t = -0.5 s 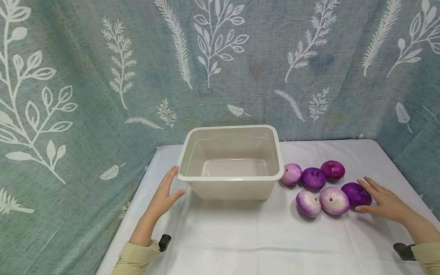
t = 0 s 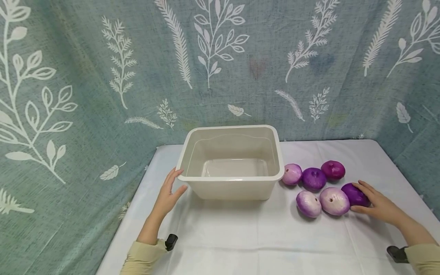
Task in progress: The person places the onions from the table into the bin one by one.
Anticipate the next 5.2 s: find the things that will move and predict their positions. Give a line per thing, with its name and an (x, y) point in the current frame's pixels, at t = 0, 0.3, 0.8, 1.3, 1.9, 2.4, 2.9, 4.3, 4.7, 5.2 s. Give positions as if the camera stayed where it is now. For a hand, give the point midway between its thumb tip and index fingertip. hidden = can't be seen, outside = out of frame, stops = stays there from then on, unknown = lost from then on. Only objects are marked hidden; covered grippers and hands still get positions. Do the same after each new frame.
dark purple onion: (355, 195) (355, 195) (355, 194) (362, 186) (356, 157) (339, 136) (314, 122) (238, 134) (249, 169) (249, 169)
right hand: (343, 194) (343, 194) (342, 193) (350, 186) (343, 157) (324, 136) (301, 122) (227, 133) (224, 132) (246, 121)

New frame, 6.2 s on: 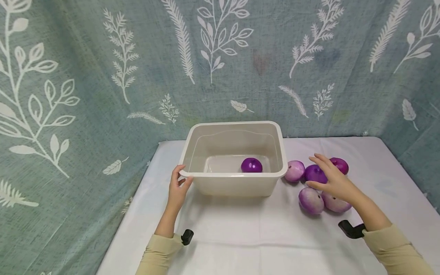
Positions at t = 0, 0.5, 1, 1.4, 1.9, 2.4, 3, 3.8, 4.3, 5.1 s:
large pale pink onion: (336, 201) (336, 201) (337, 200) (338, 201) (340, 198) (344, 189) (340, 168) (321, 137) (303, 125) (266, 127)
right hand: (300, 170) (321, 186) (325, 195) (325, 197) (327, 195) (332, 185) (329, 165) (309, 135) (291, 123) (255, 125)

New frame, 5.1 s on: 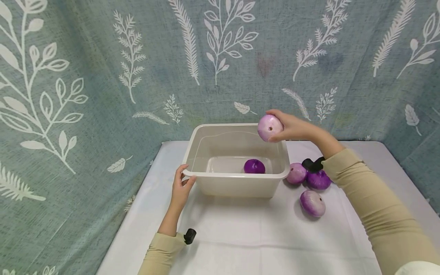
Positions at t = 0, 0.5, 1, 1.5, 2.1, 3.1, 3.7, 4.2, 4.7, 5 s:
large pale pink onion: (270, 128) (253, 133) (237, 167) stops
white and purple onion: (313, 204) (313, 204) (313, 204) (313, 204) (313, 204) (313, 204) (316, 199) (318, 189) (316, 170) (310, 159)
right hand: (259, 126) (243, 131) (240, 133) (267, 134) (297, 166) (300, 199) (304, 193) (306, 184) (303, 164) (298, 154)

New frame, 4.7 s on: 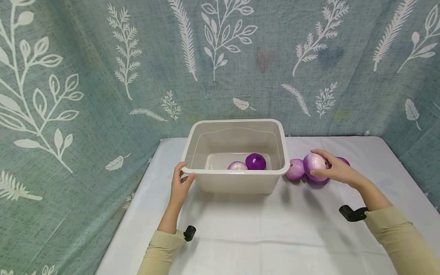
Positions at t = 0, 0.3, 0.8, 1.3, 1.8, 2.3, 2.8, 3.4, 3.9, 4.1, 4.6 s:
white and purple onion: (316, 167) (310, 156) (297, 144) (281, 137) (268, 134) (256, 134) hidden hidden hidden hidden hidden
right hand: (303, 161) (297, 150) (285, 138) (269, 132) (254, 129) (242, 129) (238, 128) (289, 121) (307, 152) (305, 161) (303, 172)

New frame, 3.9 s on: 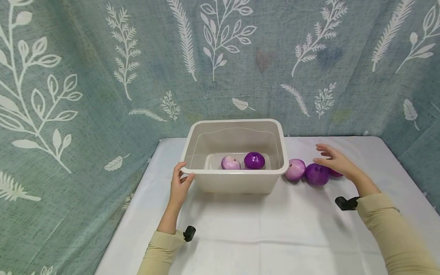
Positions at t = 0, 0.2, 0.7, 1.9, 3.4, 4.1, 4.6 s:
violet onion: (317, 174) (317, 174) (315, 176) (321, 166) (291, 120) (261, 122) (253, 125)
right hand: (306, 152) (304, 161) (302, 172) (309, 163) (278, 118) (250, 120) (242, 122)

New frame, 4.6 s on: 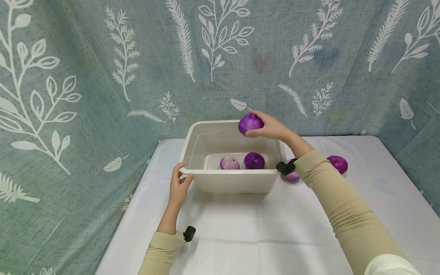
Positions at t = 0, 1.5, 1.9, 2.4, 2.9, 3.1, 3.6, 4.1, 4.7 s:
violet onion: (251, 125) (245, 168) stops
magenta onion: (337, 164) (337, 164) (337, 164) (336, 165) (335, 164) (335, 164) (336, 165) (338, 156) (333, 145)
right hand: (240, 122) (307, 130) (320, 146) (323, 158) (323, 162) (323, 161) (325, 161) (327, 151) (322, 140)

